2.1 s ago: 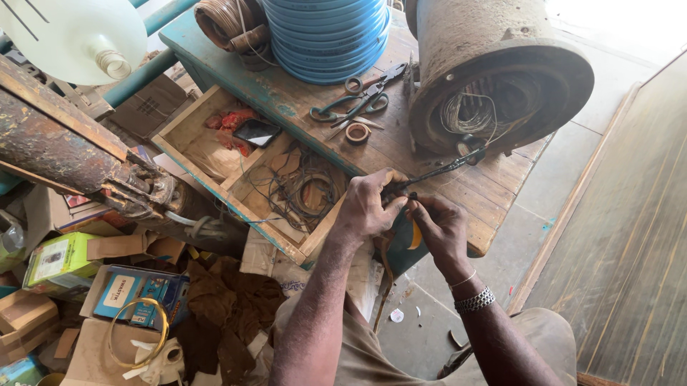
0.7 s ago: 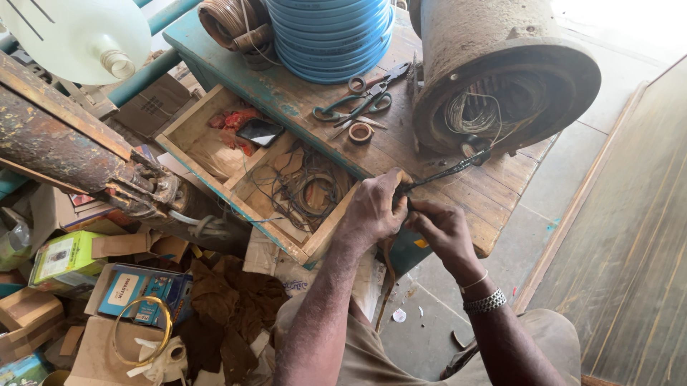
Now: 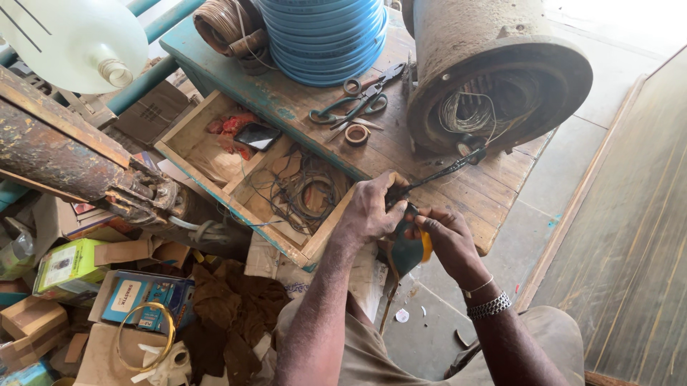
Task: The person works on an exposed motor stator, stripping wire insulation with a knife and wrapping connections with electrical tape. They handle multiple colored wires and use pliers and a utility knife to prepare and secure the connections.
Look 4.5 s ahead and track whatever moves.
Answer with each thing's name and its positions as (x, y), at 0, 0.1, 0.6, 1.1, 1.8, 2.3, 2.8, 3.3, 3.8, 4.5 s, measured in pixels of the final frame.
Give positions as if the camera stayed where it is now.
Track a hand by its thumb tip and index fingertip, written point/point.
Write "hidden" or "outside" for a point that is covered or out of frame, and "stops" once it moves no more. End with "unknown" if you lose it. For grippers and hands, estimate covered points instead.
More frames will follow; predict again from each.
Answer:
tape strip with orange backing: (425, 244) (424, 240) (425, 236) (410, 215) (416, 245) (431, 242) (425, 236) (411, 220) (408, 223) (418, 234)
left hand: (405, 200)/(404, 187) (403, 201)/(402, 188) (409, 202)/(404, 187) (410, 201)/(403, 185) (402, 197)/(401, 182) (408, 198)/(405, 186) (412, 201)/(401, 188) (403, 198)/(400, 185) (402, 199)/(400, 185) (396, 193)/(396, 172)
right hand: (419, 219)/(408, 219) (421, 215)/(409, 216) (418, 212)/(411, 209) (413, 217)/(410, 208) (413, 217)/(406, 216) (425, 217)/(411, 216) (420, 215)/(408, 215) (414, 219)/(404, 218) (409, 217)/(410, 194) (408, 197)/(402, 203)

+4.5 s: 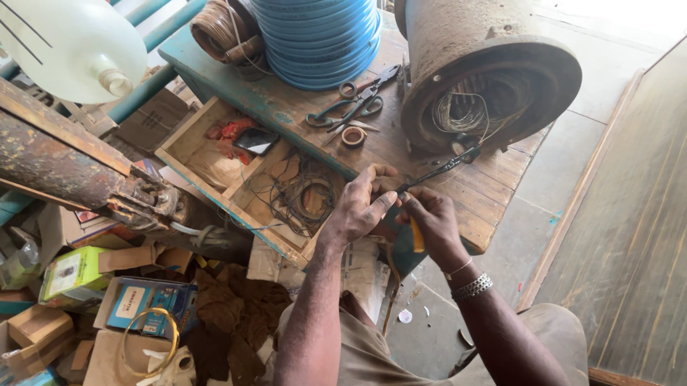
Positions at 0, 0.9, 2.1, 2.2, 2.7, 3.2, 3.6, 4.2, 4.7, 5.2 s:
black taped motor cable: (423, 179) (423, 180) (386, 183) (393, 188) (421, 174) (417, 170) (394, 186) (428, 176) (423, 169) (404, 184)
tape strip with orange backing: (416, 234) (412, 230) (392, 173) (415, 189) (409, 225) (438, 210) (403, 161) (409, 219) (436, 227) (406, 178)
left hand: (393, 194)/(392, 173) (393, 199)/(390, 176) (391, 188)/(387, 184) (398, 189)/(392, 185) (402, 184)/(400, 179) (395, 178)/(393, 176) (405, 188)/(396, 181) (404, 189)/(411, 188) (399, 182)/(401, 184) (411, 189)/(402, 178)
right hand: (405, 198)/(400, 203) (404, 195)/(401, 202) (394, 174)/(397, 168) (391, 158)/(398, 161) (425, 192)/(418, 183) (444, 211)/(436, 223) (400, 158)/(403, 165) (414, 192)/(414, 184) (419, 211)/(423, 208) (404, 161)/(399, 160)

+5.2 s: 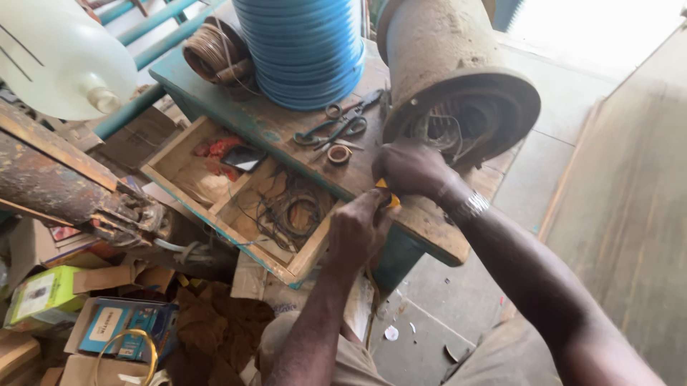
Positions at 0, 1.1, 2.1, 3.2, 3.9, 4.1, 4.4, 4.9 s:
black taped motor cable: (386, 199) (407, 188) (410, 189) (402, 201) (412, 182) (408, 183) (411, 183) (410, 192)
tape strip with orange backing: (389, 194) (413, 221) (387, 229) (428, 234) (410, 207) (431, 256) (431, 198) (433, 201)
left hand: (393, 205)/(385, 194) (388, 196)/(388, 191) (395, 198)/(391, 194) (400, 204)/(391, 204) (390, 194)/(390, 188) (391, 191)/(389, 186) (392, 190)/(384, 192) (397, 201)/(397, 196)
right hand: (387, 178)/(382, 177) (421, 219)/(414, 232) (436, 186)/(438, 186) (399, 182)/(400, 190) (409, 210)/(399, 210) (434, 220)/(426, 236) (432, 203)/(418, 196) (439, 172)/(435, 164)

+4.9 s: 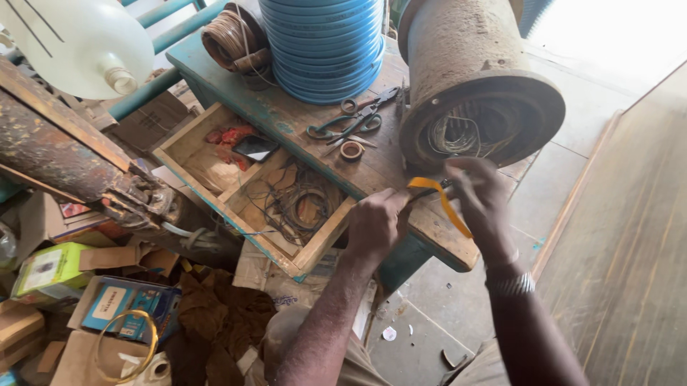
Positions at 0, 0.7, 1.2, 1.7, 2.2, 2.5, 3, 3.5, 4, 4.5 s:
black taped motor cable: (423, 193) (424, 186) (425, 188) (409, 194) (416, 195) (416, 194) (408, 186) (415, 191) stops
tape strip with orange backing: (447, 204) (393, 246) (383, 302) stops
left hand: (408, 201)/(409, 196) (406, 195)/(405, 192) (406, 199)/(410, 198) (408, 196)/(400, 197) (413, 200)/(420, 185) (408, 199)/(415, 202) (408, 193)/(407, 189) (413, 193)/(416, 186) (413, 199)/(418, 201) (412, 197)/(420, 197)
right hand: (454, 175)/(450, 167) (423, 235)/(422, 245) (415, 208)/(418, 208) (421, 176)/(415, 172) (418, 177)/(412, 168) (418, 205)/(417, 198) (415, 171)/(409, 170) (419, 179)/(415, 176) (426, 201)/(423, 197) (421, 204)/(424, 191)

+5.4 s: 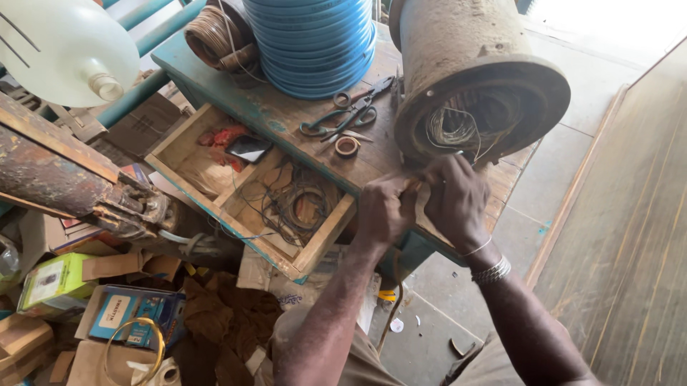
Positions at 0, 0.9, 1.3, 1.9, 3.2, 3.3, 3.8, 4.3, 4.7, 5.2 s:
black taped motor cable: (416, 183) (444, 183) (455, 195) (474, 186) (444, 216) stops
yellow tape roll: hidden hidden hidden hidden (351, 80) (352, 79) (358, 78) (346, 164) (327, 168) (339, 167)
green-handled pliers: (350, 119) (350, 119) (350, 119) (350, 119) (350, 119) (350, 119) (360, 94) (372, 187) (359, 179) (388, 130)
left hand: (416, 181)/(417, 182) (423, 192)/(416, 190) (454, 214)/(441, 208) (486, 174)/(475, 181) (379, 69)/(347, 68) (389, 93)/(350, 73) (368, 57)/(351, 56) (364, 153)/(356, 142) (346, 149)/(344, 148) (351, 170)/(348, 160)
right hand: (436, 176)/(433, 177) (478, 190)/(479, 179) (461, 199)/(482, 170) (470, 199)/(489, 174) (462, 196)/(479, 173) (460, 196)/(478, 173) (458, 192)/(476, 171) (491, 191)/(514, 178) (361, 223)/(370, 194) (364, 154)/(359, 134)

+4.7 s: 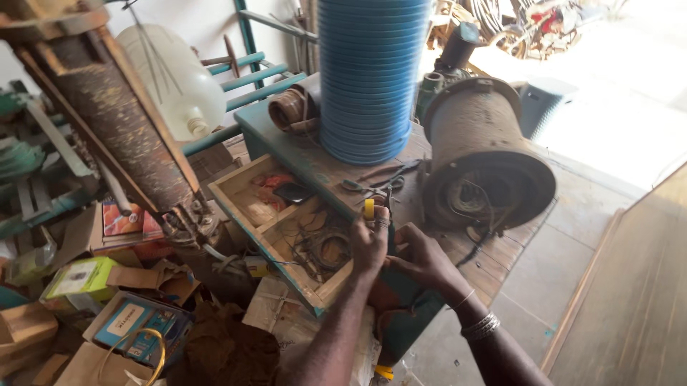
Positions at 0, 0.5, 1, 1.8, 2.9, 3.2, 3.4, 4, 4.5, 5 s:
yellow tape roll: (369, 209) (376, 213) (380, 229) (380, 229) (357, 221) (366, 255) (352, 262) (365, 222) (363, 204) (361, 211)
green-handled pliers: (389, 227) (409, 194) (400, 211) (399, 214) (411, 211) (409, 209) (411, 209) (417, 207) (390, 232) (387, 234)
left hand: (388, 196)/(384, 197) (385, 216)/(384, 209) (374, 232)/(384, 227) (389, 231)/(383, 233) (367, 224)/(360, 222) (379, 263)/(373, 255) (373, 256)/(354, 261) (362, 199)/(371, 204) (369, 215)/(371, 197) (365, 222)/(367, 200)
right hand: (386, 261)/(396, 239) (396, 208)/(393, 193) (388, 235)/(391, 229) (389, 238)/(391, 224) (397, 233)/(404, 228) (396, 227)/(406, 222) (398, 229)/(409, 226) (399, 226)/(404, 229) (405, 264)/(375, 237) (393, 263)/(372, 242)

